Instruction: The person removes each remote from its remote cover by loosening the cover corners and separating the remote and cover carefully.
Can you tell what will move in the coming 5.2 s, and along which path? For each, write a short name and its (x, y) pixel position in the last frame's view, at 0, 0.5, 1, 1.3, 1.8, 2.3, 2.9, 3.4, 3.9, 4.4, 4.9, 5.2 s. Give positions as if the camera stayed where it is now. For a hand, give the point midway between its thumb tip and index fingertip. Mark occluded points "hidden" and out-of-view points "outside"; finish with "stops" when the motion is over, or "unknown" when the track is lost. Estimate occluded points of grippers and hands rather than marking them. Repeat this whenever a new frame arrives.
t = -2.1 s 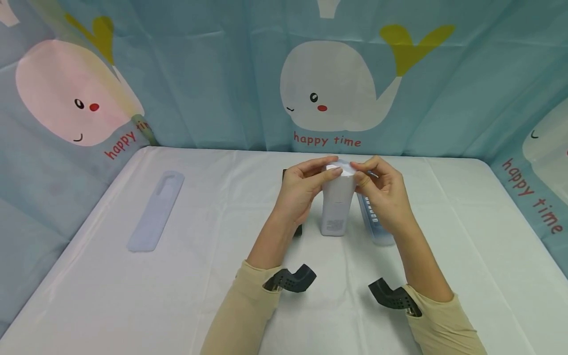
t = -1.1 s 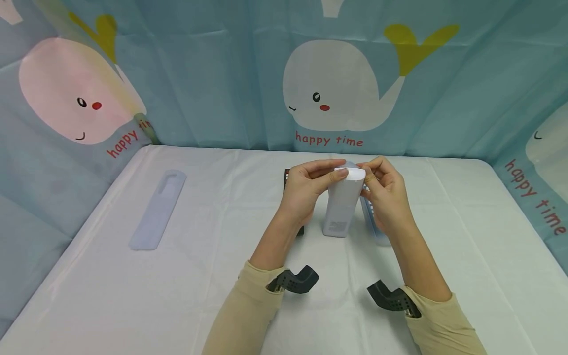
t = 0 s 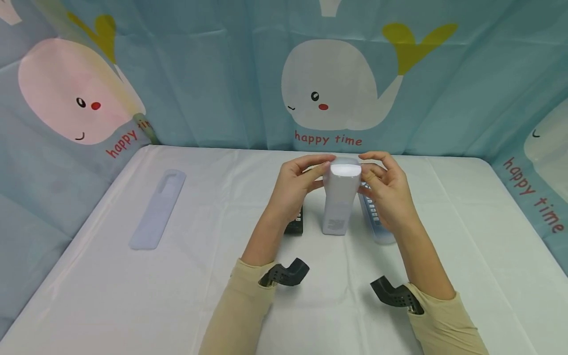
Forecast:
white remote control: (339, 199) (340, 199) (341, 197) (340, 196) (338, 191) (336, 185) (337, 188) (338, 188) (337, 188) (337, 186) stops
translucent silicone remote cover: (338, 204) (338, 204) (339, 203) (339, 202) (336, 198) (335, 193) (336, 195) (336, 196) (335, 198) stops
left hand: (326, 160) (324, 169) (327, 189) (328, 195) (326, 190) (324, 183) (325, 189) (324, 193) (324, 197) (324, 198) stops
right hand: (356, 161) (354, 164) (354, 165) (353, 166) (351, 169) (346, 175) (344, 189) (343, 196) (342, 200) (339, 202) stops

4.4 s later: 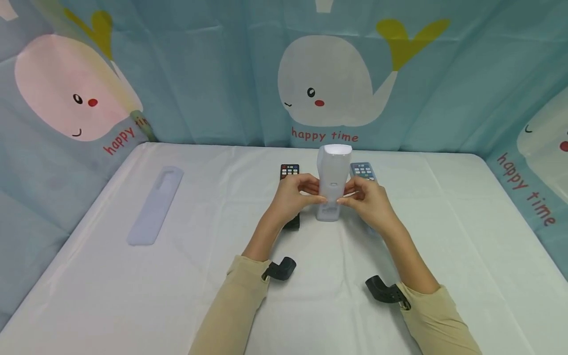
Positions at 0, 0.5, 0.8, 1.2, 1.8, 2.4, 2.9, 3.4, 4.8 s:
left hand: (320, 194) (320, 197) (320, 197) (321, 194) (324, 184) (319, 182) (321, 185) (317, 186) (313, 191)
right hand: (335, 198) (334, 199) (333, 199) (334, 195) (336, 188) (338, 179) (350, 168) (360, 163) (359, 168)

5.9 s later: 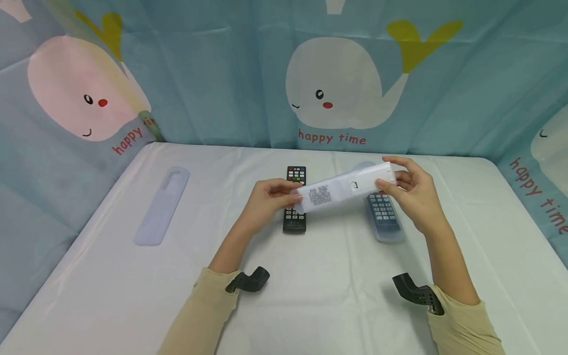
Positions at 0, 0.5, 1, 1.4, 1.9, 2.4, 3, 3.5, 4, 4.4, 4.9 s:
white remote control: (348, 187) (346, 188) (346, 187) (347, 187) (348, 186) (352, 184) (357, 184) (357, 184) (362, 182) (363, 181) (372, 180)
translucent silicone remote cover: (335, 190) (334, 190) (334, 189) (333, 189) (333, 189) (332, 188) (329, 188) (326, 188) (322, 188) (321, 188) (317, 188)
left hand: (296, 193) (288, 193) (288, 192) (287, 192) (286, 192) (283, 190) (280, 190) (276, 189) (273, 189) stops
right hand: (376, 171) (376, 174) (377, 174) (378, 174) (380, 173) (385, 171) (389, 171) (389, 171) (396, 171) (397, 171) (408, 169)

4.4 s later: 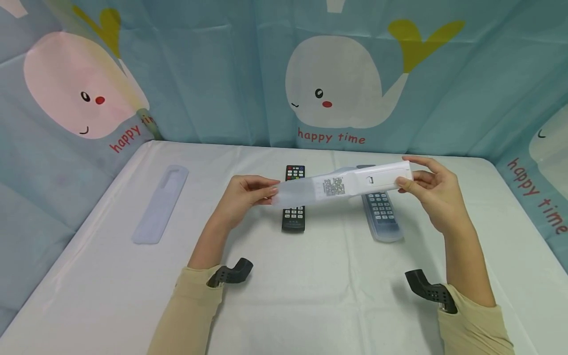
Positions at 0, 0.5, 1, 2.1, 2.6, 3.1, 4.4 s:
translucent silicone remote cover: (320, 187) (316, 188) (316, 187) (306, 204) (303, 205) (300, 202) (279, 200)
left hand: (271, 187) (269, 187) (271, 188) (295, 202) (296, 199) (291, 195) (270, 191)
right hand: (397, 170) (407, 168) (409, 165) (394, 159) (395, 158) (391, 165) (393, 159)

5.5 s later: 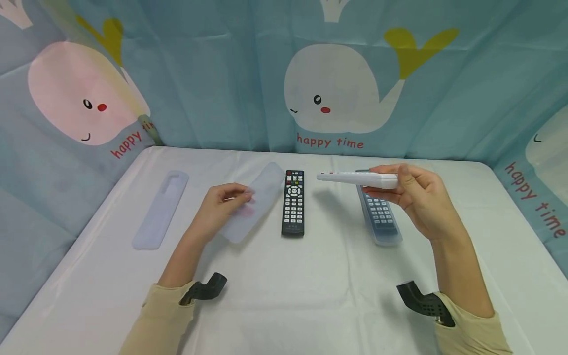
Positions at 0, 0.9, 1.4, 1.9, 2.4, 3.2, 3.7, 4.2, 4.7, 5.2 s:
white remote control: (358, 179) (352, 179) (346, 181) (340, 183) (337, 192) (334, 202) stops
translucent silicone remote cover: (253, 203) (241, 205) (235, 205) (230, 205) (226, 207) (215, 207) (208, 210) (204, 209) stops
left hand: (245, 195) (232, 196) (224, 196) (220, 196) (215, 198) (202, 199) (193, 204) (187, 205) (181, 212) (177, 216)
right hand: (379, 173) (358, 182) (353, 187) (345, 192) (338, 201) (333, 210) (332, 217) stops

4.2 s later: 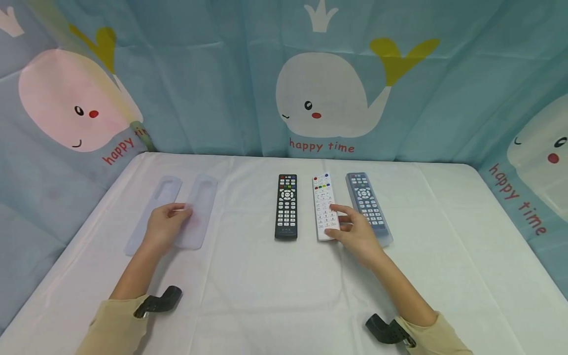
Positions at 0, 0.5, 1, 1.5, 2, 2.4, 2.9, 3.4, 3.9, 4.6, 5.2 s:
left hand: (180, 210) (174, 217) (170, 221) (172, 220) (188, 213) (203, 205) (223, 200) (247, 193) (272, 188) (313, 186) (337, 185)
right hand: (324, 221) (325, 222) (327, 223) (329, 222) (333, 214) (342, 210) (355, 202) (367, 194) (377, 187) (388, 182) (387, 178)

